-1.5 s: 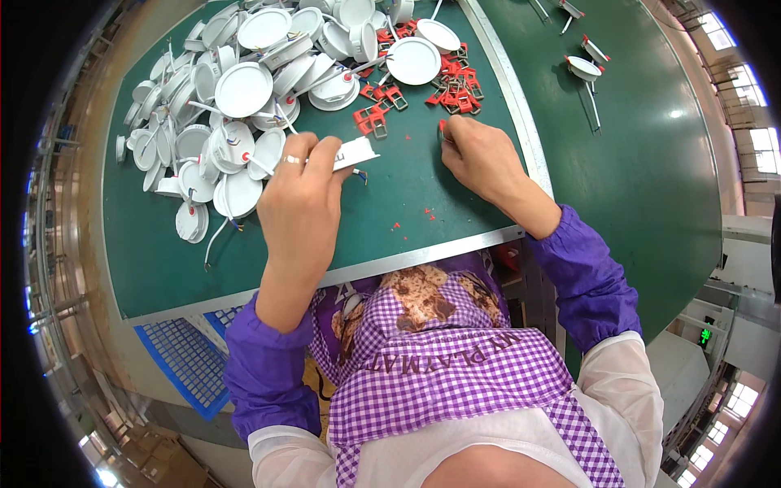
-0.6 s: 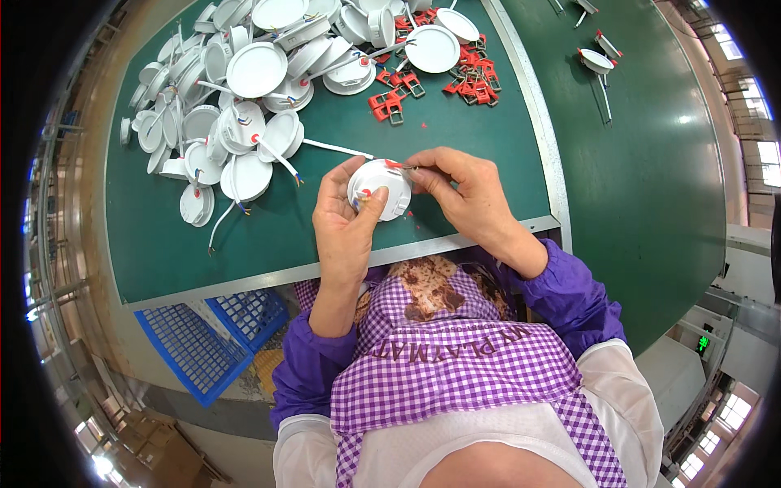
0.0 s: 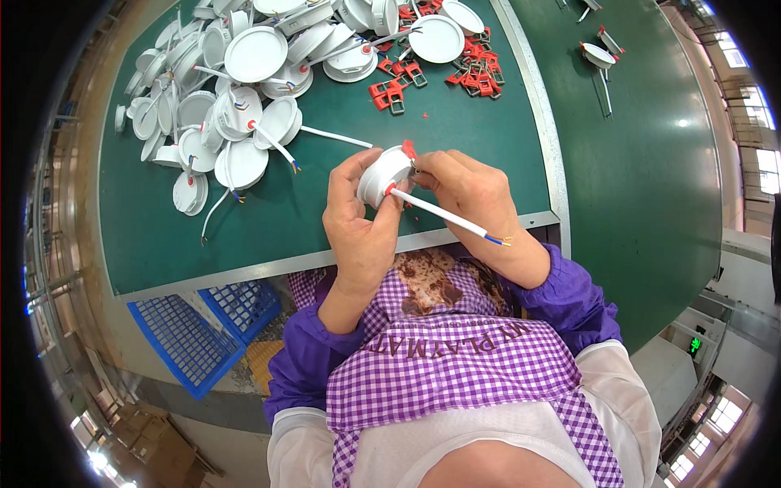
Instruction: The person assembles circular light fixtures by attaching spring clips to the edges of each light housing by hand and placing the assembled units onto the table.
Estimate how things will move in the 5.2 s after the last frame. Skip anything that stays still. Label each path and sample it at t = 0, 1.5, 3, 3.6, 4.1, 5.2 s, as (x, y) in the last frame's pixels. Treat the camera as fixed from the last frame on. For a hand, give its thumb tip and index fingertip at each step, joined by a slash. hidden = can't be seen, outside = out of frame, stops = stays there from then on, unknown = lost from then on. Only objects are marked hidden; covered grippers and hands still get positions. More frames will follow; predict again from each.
white round light housing with cable: (386, 177) (359, 176) (413, 179) (409, 191) (428, 196) (611, 73)
white round light housing with cable: (278, 122) (278, 122) (278, 122) (278, 122) (278, 122) (326, 123)
red spring clip: (409, 152) (335, 200) (384, 206) hidden hidden hidden
red spring clip: hidden (400, 109) (445, 152) (429, 172) (416, 186) hidden
red spring clip: (397, 100) (397, 100) (397, 100) (397, 100) (397, 100) (394, 120)
left hand: (401, 183)/(371, 150) (366, 184)/(349, 166) (430, 192)/(418, 175) (435, 203)/(420, 172) (433, 218)/(415, 180) (318, 142)/(314, 115)
right hand: (426, 187)/(424, 168) (407, 118)/(414, 114) (447, 168)/(441, 143) (446, 191)/(434, 148) (435, 227)/(431, 178) (406, 123)/(412, 111)

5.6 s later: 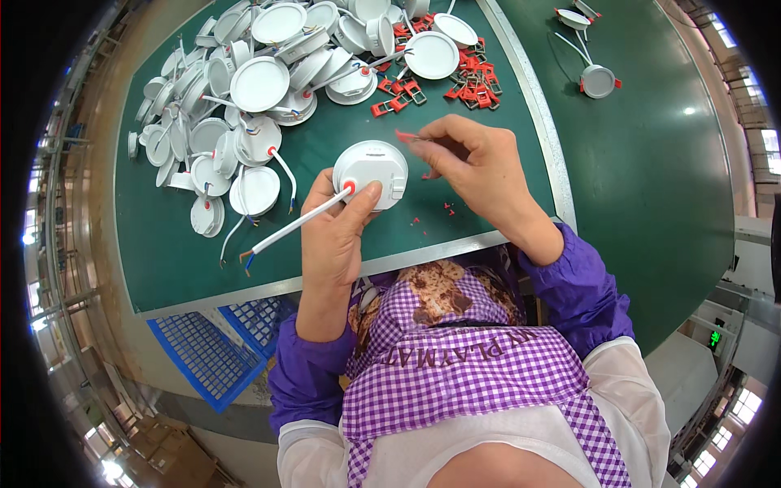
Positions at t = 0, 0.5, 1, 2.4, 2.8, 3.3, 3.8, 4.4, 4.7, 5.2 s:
white round light housing with cable: (370, 174) (370, 177) (390, 194) (368, 198) (360, 182) (360, 186) (374, 187) (571, 90) (611, 81) (611, 81)
white round light housing with cable: (254, 190) (254, 190) (254, 190) (254, 190) (254, 190) (254, 190) (254, 190) (254, 190) (257, 189) (331, 191)
red spring clip: (406, 137) (394, 152) (413, 166) (337, 203) (339, 202) (345, 209) (358, 207) hidden hidden hidden
red spring clip: (415, 93) (415, 93) (415, 93) (411, 99) (399, 168) (396, 163) (419, 163) hidden hidden hidden
red spring clip: hidden hidden hidden hidden hidden hidden hidden hidden (401, 89) (384, 132)
left hand: (374, 182)/(362, 163) (394, 184)/(375, 166) (407, 205)/(397, 189) (359, 193)/(346, 185) (371, 185)/(347, 169) (381, 189)/(357, 168) (394, 195)/(378, 168) (230, 215)/(210, 193) (262, 215)/(249, 180) (339, 200)/(328, 185)
right hand: (417, 149)/(425, 141) (414, 173)/(414, 164) (425, 192)/(428, 178) (420, 109)/(429, 102) (413, 178)/(419, 165) (411, 182)/(413, 174) (425, 179)/(425, 155) (546, 96)/(552, 77) (410, 98)/(411, 92) (401, 139)/(407, 130)

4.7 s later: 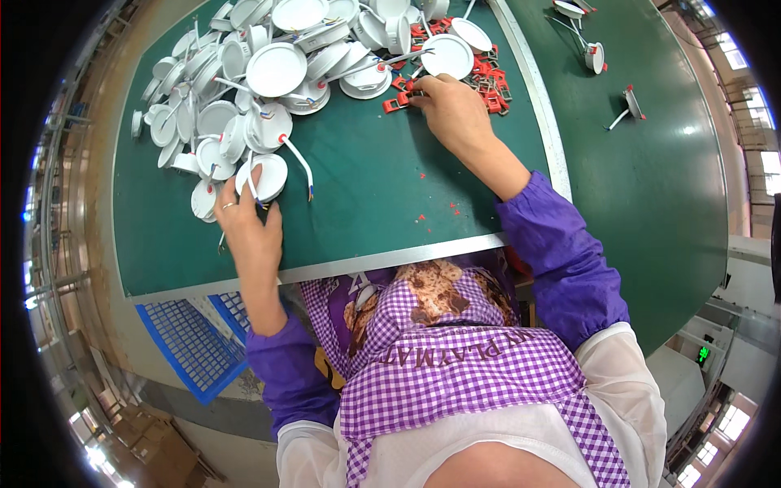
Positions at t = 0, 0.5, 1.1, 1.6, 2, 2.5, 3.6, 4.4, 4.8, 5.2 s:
white round light housing with cable: (261, 177) (338, 182) (368, 169) (374, 170) (398, 174) (405, 210) (386, 176) (425, 183) (509, 163) (614, 77)
white round light housing with cable: (269, 126) (269, 126) (269, 126) (269, 126) (269, 126) (269, 126) (269, 126) (269, 126) (269, 126) (294, 126)
red spring clip: (412, 88) (384, 129) (397, 154) (399, 150) (425, 150) (412, 178) hidden (401, 200) (484, 179) (619, 94)
red spring clip: (394, 105) (394, 105) (394, 105) (394, 105) (394, 105) (394, 105) (411, 159) (448, 167) (534, 138) hidden
left hand: (264, 204)/(254, 167) (347, 191)/(337, 176) (382, 177)/(364, 162) (389, 180)/(373, 160) (408, 186)/(395, 166) (417, 212)/(407, 178) (399, 188)/(380, 171) (425, 207)/(420, 190) (460, 199)/(455, 165) (311, 124)/(283, 104)
right hand: (421, 98)/(422, 92) (412, 136)/(418, 128) (413, 168)/(408, 156) (414, 167)/(414, 159) (423, 177)/(426, 148) (420, 170)/(412, 153) (424, 180)/(422, 164) (451, 188)/(453, 160) (541, 155)/(539, 132) (502, 88)/(492, 64)

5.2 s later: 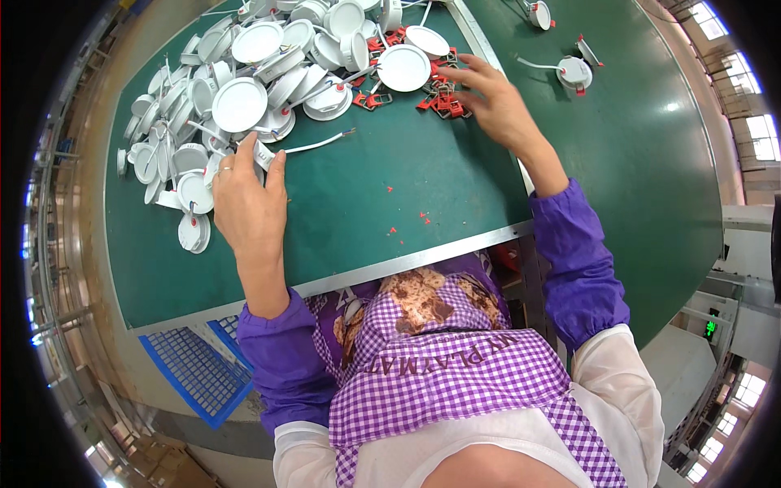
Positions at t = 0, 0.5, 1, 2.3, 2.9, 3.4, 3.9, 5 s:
white round light housing with cable: (264, 155) (261, 163) (343, 186) (367, 195) (371, 200) (385, 226) (367, 215) (362, 179)
bunch of red spring clips: (445, 98) (419, 145) stops
red spring clip: hidden hidden (407, 141) (394, 172) (393, 173) (397, 195) (346, 188) (340, 207)
red spring clip: hidden hidden (441, 119) (441, 119) (441, 119) (441, 119) (452, 120) (386, 159)
left hand: (279, 152)/(251, 135) (272, 166)/(248, 155) (337, 198)/(323, 176) (380, 205)/(366, 187) (380, 213)/(368, 195) (396, 231)/(382, 197) (339, 201)/(346, 180) (371, 187)/(347, 168)
right hand: (464, 91)/(451, 69) (420, 159)/(420, 146) (410, 145)/(407, 147) (400, 194)/(407, 185) (401, 197)/(406, 182) (410, 218)/(397, 182) (470, 124)/(463, 118) (405, 178)/(401, 168)

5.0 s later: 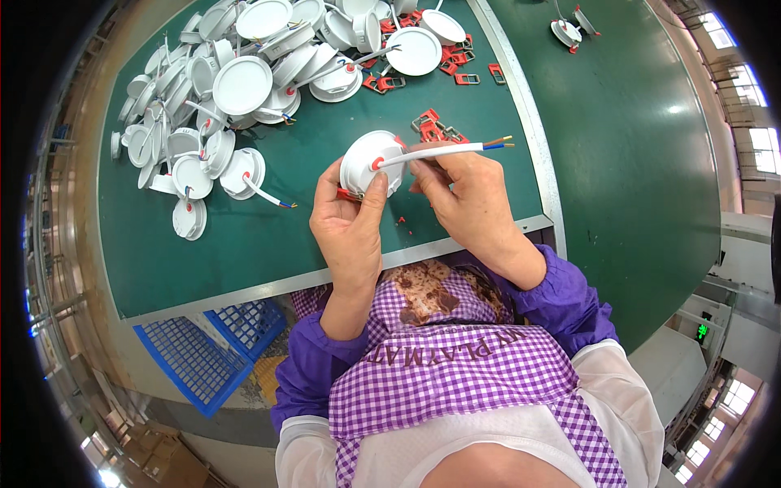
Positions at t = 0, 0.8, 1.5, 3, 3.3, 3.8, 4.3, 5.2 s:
white round light housing with cable: (372, 165) (373, 163) (418, 184) (616, 52) stops
white round light housing with cable: (242, 173) (242, 173) (242, 173) (308, 206) (305, 195) stops
white round light housing with cable: (218, 152) (218, 152) (218, 152) (299, 151) (290, 137) (344, 168) (351, 170) (356, 161)
red spring clip: (348, 194) (344, 193) (377, 211) hidden hidden hidden hidden hidden
red spring clip: (402, 145) (402, 143) (455, 165) hidden hidden hidden hidden hidden
red spring clip: (497, 73) (497, 73) (497, 73) (487, 82) (488, 86) (372, 134) (374, 140) (381, 133)
left hand: (381, 175)/(355, 153) (375, 174)/(352, 152) (420, 207)/(403, 173) (298, 166)/(250, 154) (266, 133)/(266, 129) (334, 167)/(314, 143) (365, 174)/(338, 147) (365, 162)/(335, 136)
right hand: (418, 166)/(414, 155) (417, 167)/(412, 156) (441, 196)/(435, 148) (503, 93)/(501, 88) (490, 98)/(490, 93) (396, 148)/(399, 135) (404, 169)/(395, 153) (409, 161)/(404, 142)

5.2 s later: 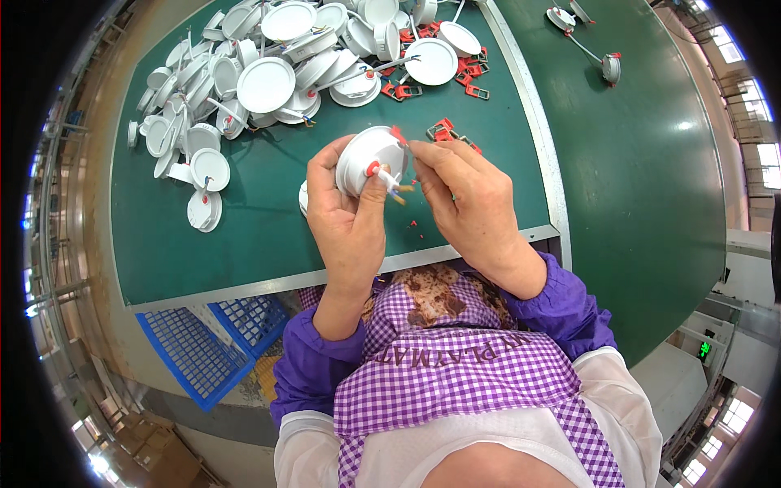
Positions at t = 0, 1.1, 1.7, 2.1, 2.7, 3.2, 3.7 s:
white round light housing with cable: (372, 163) (374, 160) (421, 179) (418, 182) (426, 197) (434, 191) (426, 182)
red spring clip: (399, 137) (406, 137) (446, 157) (450, 166) (452, 226) (396, 206) (395, 206)
red spring clip: (477, 91) (477, 91) (477, 91) (473, 90) (472, 103) (473, 130) (455, 172)
left hand: (382, 165)/(354, 139) (386, 168)/(358, 134) (413, 186)/(384, 145) (418, 195)/(399, 156) (427, 196)/(416, 167) (432, 199)/(415, 171) (428, 189)/(411, 168)
right hand: (422, 165)/(419, 147) (412, 168)/(415, 160) (432, 183)/(437, 147) (479, 120)/(478, 100) (487, 109)/(488, 108) (486, 138)/(488, 135) (465, 191)/(466, 175)

